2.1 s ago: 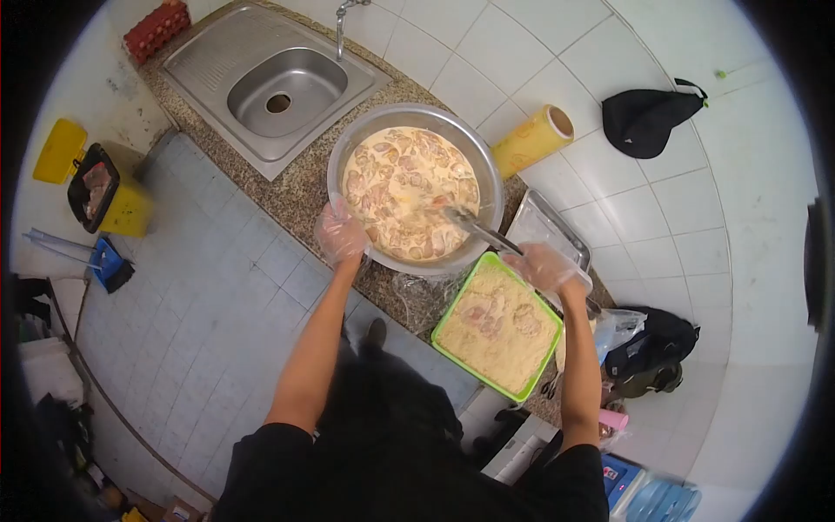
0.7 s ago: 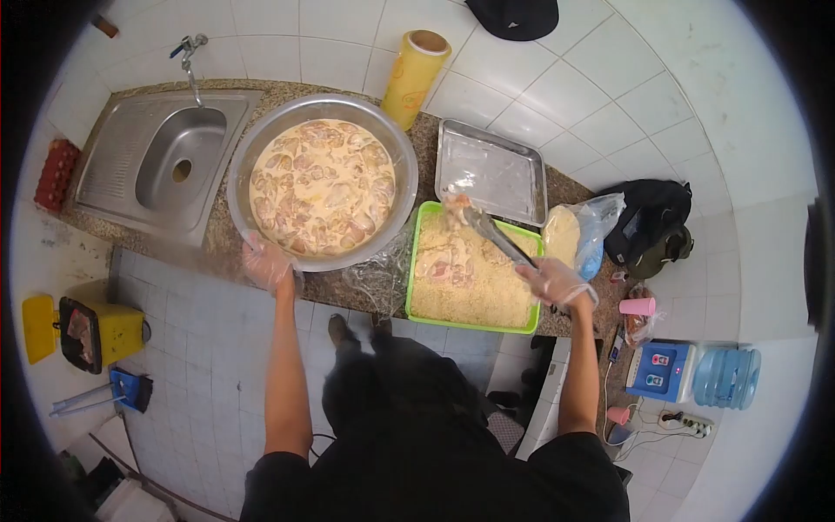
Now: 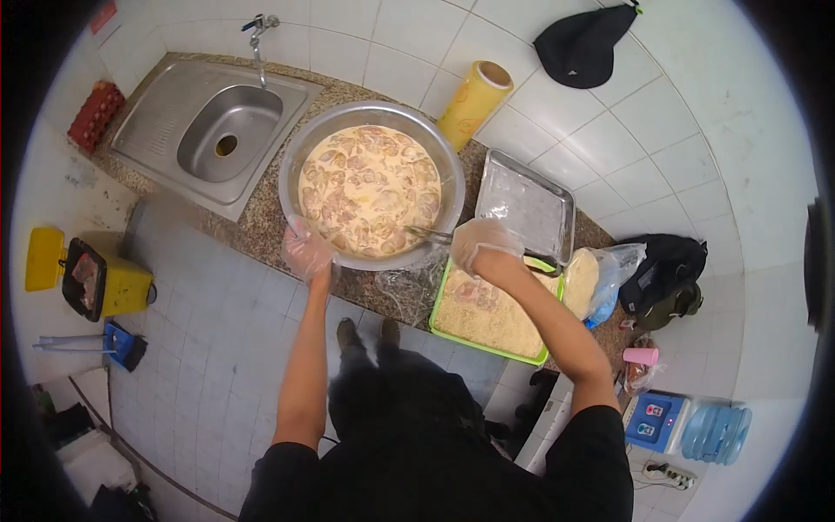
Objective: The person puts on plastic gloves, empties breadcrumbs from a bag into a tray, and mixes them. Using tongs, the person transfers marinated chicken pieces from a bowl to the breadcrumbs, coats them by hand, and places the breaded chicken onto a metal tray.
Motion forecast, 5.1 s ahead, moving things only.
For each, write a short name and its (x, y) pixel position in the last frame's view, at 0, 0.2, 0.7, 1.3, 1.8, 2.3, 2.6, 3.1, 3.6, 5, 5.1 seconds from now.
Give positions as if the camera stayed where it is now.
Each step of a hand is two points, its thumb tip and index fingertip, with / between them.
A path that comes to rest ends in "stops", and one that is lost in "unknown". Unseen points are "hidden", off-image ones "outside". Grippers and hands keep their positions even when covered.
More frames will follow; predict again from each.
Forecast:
metal tongs: (459, 243) (486, 225) (485, 223) (444, 210) (451, 199) (468, 195) (434, 236) (554, 269) (524, 285) (430, 221) (430, 221)
chicken piece: (521, 281) (521, 281) (521, 281) (521, 281) (521, 281) (521, 281) (521, 281) (521, 281) hidden (553, 292) (536, 302)
chicken piece: hidden hidden hidden hidden hidden hidden (380, 201) (501, 220) (490, 254) stops
left hand: (299, 219)/(305, 221) (298, 219)/(303, 221) (298, 219)/(304, 220) (298, 219)/(304, 224) (297, 220)/(304, 222) (296, 221)/(303, 225) (296, 218)/(303, 221) (305, 269)/(311, 272) (453, 335)/(449, 334) (510, 335)/(508, 335) (507, 336)/(506, 338)
right hand: (454, 245)/(475, 252) (475, 232)/(491, 236) (477, 230)/(502, 230) (439, 220)/(470, 225) (444, 212)/(473, 219) (454, 208)/(476, 215) (429, 243)/(453, 246) (557, 287)/(572, 298) (542, 317)/(550, 278) (550, 296)/(562, 284) (540, 310)/(555, 293)

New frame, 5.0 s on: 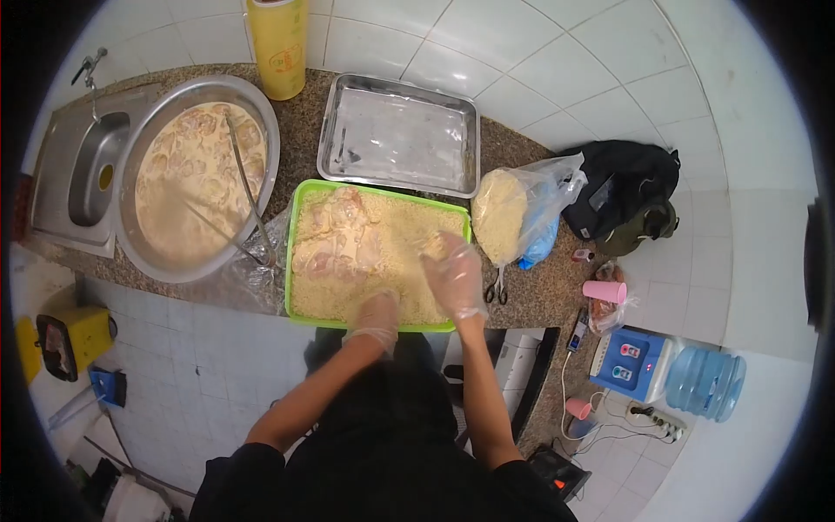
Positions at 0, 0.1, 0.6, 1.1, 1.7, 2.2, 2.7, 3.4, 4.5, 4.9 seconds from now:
chicken piece: (432, 247) (409, 265) (422, 251) hidden hidden (424, 247) (460, 127) stops
chicken piece: (369, 249) (369, 249) (369, 249) (369, 249) (369, 249) (369, 249) (369, 249) (408, 241) (415, 249) (415, 249)
left hand: (392, 307)/(392, 307) (395, 306)/(395, 306) (411, 291)/(412, 278) (413, 246)/(412, 233) (421, 234)/(428, 219) (345, 295)/(348, 287) (378, 299)/(376, 286) (375, 298)/(368, 296) (401, 281)/(398, 270) (425, 209)/(432, 193)
right hand: (417, 259)/(440, 235) (409, 279)/(433, 250) (432, 266)/(438, 249) (413, 246)/(417, 252) (431, 250)/(434, 246) (431, 256)/(435, 238) (466, 134)/(468, 126) (397, 244)/(416, 226) (412, 243)/(416, 232) (437, 259)/(438, 264)

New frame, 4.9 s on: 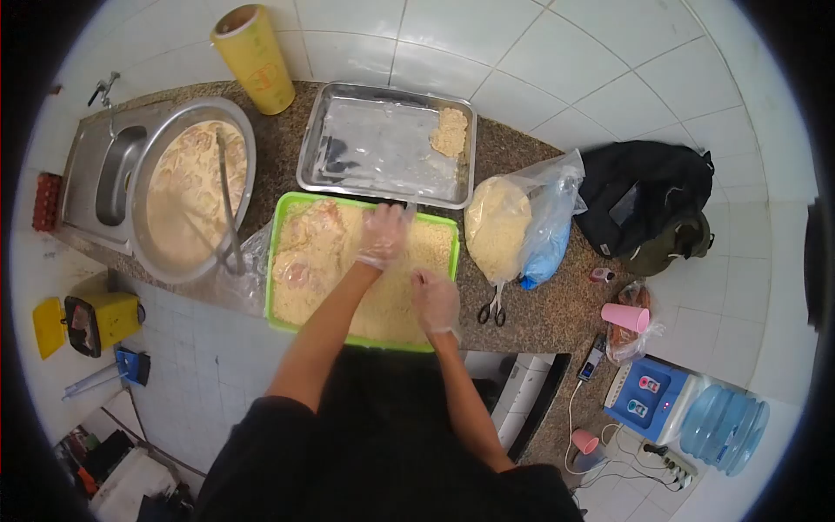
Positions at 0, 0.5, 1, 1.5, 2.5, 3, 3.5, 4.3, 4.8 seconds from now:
chicken piece: (369, 267) (369, 267) (369, 267) (369, 267) (400, 253) (386, 237) (423, 125) stops
chicken piece: (322, 254) (322, 254) (322, 254) (322, 254) (322, 254) (322, 254) (322, 254) (330, 267) (364, 263)
left hand: (403, 221)/(411, 205) (441, 245)/(449, 235) (400, 217)/(399, 209) (371, 305)/(370, 306) (359, 244)/(361, 231) (356, 274)/(345, 288) (357, 307)/(345, 306) (327, 311)/(321, 313) (354, 315)/(351, 310)
right hand: (413, 276)/(418, 281) (443, 289)/(439, 288) (405, 261)/(417, 265) (387, 290)/(403, 271) (395, 259)/(408, 252) (383, 242)/(394, 225) (415, 159)/(420, 150) (324, 277)/(352, 275) (353, 283)/(380, 272)

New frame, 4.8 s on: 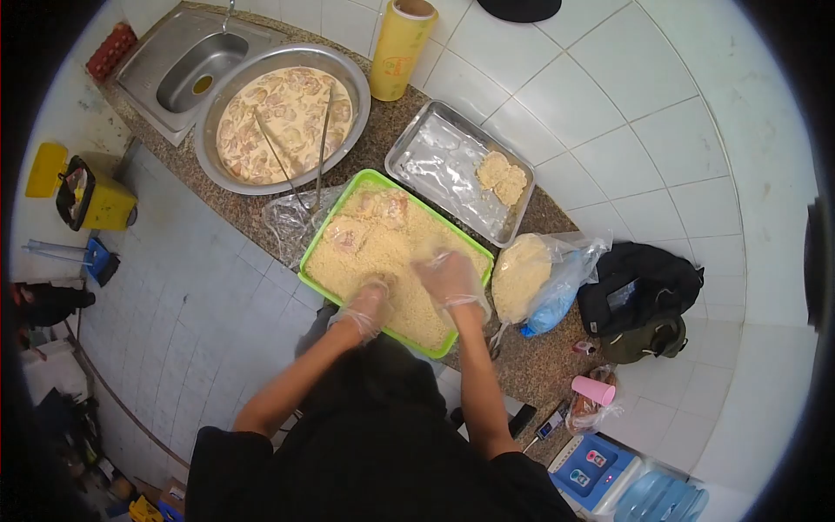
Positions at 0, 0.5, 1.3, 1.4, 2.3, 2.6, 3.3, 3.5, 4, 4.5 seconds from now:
chicken piece: (428, 253) (425, 269) hidden hidden (415, 269) (415, 268) (416, 266) (419, 267) (477, 169) (470, 158)
left hand: (389, 297)/(385, 292) (409, 295)/(411, 284) (419, 257)/(427, 240) (421, 252)/(429, 236) (389, 295)/(391, 284) (388, 301)/(390, 295) (366, 282)/(368, 273) (342, 281)/(340, 276) (360, 289)/(362, 279) (379, 292)/(373, 280)
right hand: (417, 264)/(437, 266) (432, 284)/(443, 276) (426, 275)/(438, 280) (422, 273)/(435, 275) (416, 267)/(418, 266) (416, 261)/(420, 270) (415, 271)/(428, 270) (417, 272)/(432, 266) (478, 161)/(486, 157) (404, 274)/(428, 249)

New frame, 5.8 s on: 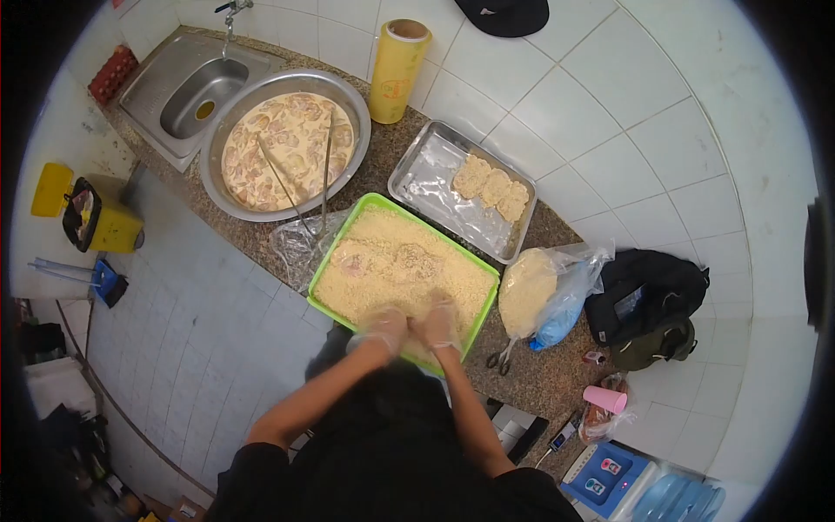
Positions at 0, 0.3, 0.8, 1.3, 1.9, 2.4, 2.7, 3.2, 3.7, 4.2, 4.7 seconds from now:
chicken piece: (417, 265) (421, 265) (424, 270) (453, 253) (453, 253) (450, 263) (436, 265) (427, 266) stops
left hand: (400, 325)/(394, 318) (399, 299)/(397, 288) (400, 295)/(403, 279) (371, 311)/(373, 304) (390, 296)/(394, 285) (401, 312)/(392, 310) (415, 303)/(413, 293) (409, 300)/(414, 290) (413, 292)/(416, 284) (400, 306)/(400, 300) (351, 283)/(354, 279)
right hand: (413, 314)/(435, 293) (424, 288)/(437, 267) (426, 266)/(429, 271) (455, 316)/(460, 317) (469, 273)/(476, 276) (433, 272)/(452, 258) (434, 298)/(449, 287) (424, 259)/(428, 267) (434, 259)/(439, 267) (437, 275)/(447, 279) (422, 267)/(432, 256)

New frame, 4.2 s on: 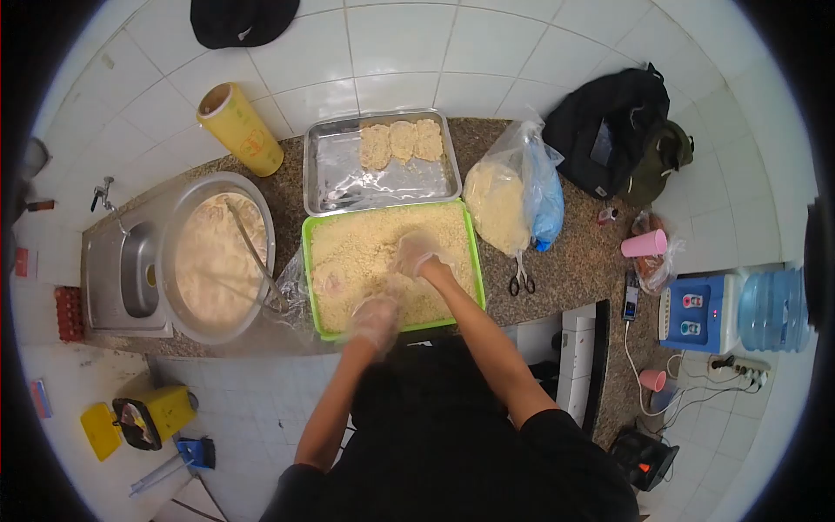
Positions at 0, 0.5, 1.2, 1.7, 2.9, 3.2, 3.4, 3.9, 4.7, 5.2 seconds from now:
chicken piece: (392, 254) (390, 255) (347, 150) stops
chicken piece: (331, 279) (331, 279) (331, 279) (327, 287) (366, 257) (379, 254) (381, 252) hidden hidden (376, 258)
left hand: (390, 309)/(388, 303) (338, 322)/(338, 317) (344, 328)/(343, 326) (358, 313)/(349, 303) (374, 318)/(363, 305) (389, 304)/(379, 294) (390, 295)/(379, 278) (369, 248)/(361, 232) (394, 230)/(392, 227) (335, 265)/(332, 265)
right hand: (397, 262)/(411, 256) (379, 266)/(383, 250) (347, 208)/(349, 192) (357, 280)/(362, 251) (371, 275)/(368, 248) (400, 285)/(398, 253) (393, 261)/(394, 242) (407, 258)/(411, 259) (458, 274)/(458, 273) (373, 268)/(386, 251)

